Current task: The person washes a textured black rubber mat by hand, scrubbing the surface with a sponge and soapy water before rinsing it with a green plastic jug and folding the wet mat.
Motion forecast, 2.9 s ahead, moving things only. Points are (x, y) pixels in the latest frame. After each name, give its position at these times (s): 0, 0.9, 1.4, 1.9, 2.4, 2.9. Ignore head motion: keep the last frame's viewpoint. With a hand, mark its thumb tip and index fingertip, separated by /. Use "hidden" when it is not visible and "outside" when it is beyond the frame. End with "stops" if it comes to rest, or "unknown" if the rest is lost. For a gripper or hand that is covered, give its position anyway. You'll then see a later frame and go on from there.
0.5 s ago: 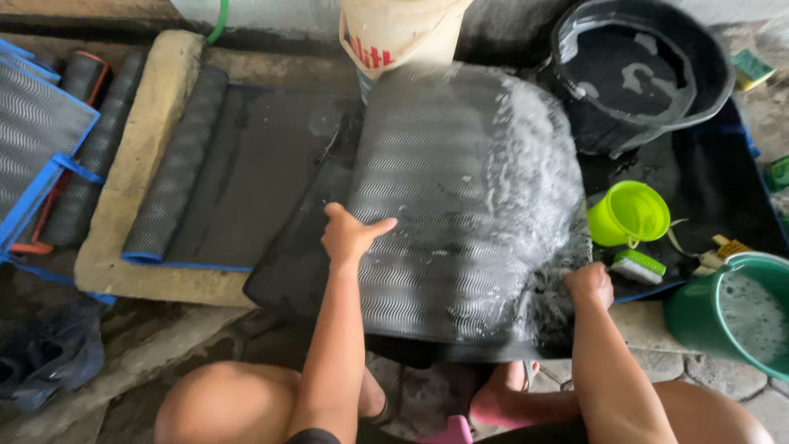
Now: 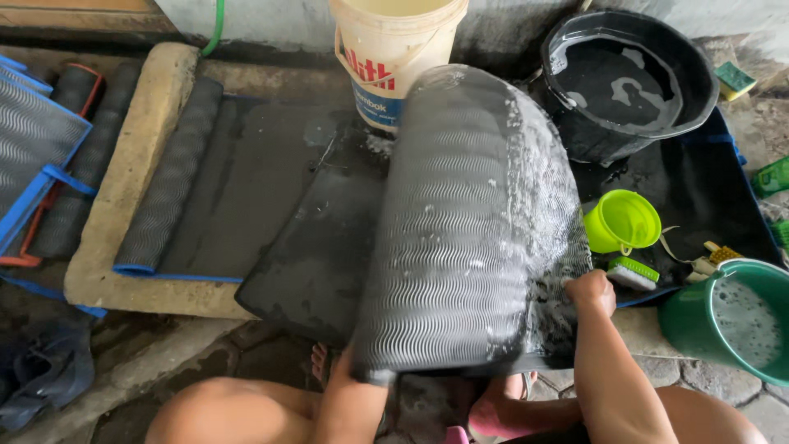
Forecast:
soapy textured black rubber mat: (469, 228) (445, 243) (436, 245) (432, 244) (371, 207) (425, 242)
left hand: (389, 364)/(361, 348) (337, 251)/(312, 237) (302, 224)/(291, 247) (312, 232)/(288, 236) (248, 198)/(208, 197) (291, 214)/(310, 233)
right hand: (570, 292)/(591, 293) (456, 261)/(470, 228) (448, 264)/(462, 237) (438, 263)/(453, 235) (391, 258)/(410, 227) (441, 272)/(461, 253)

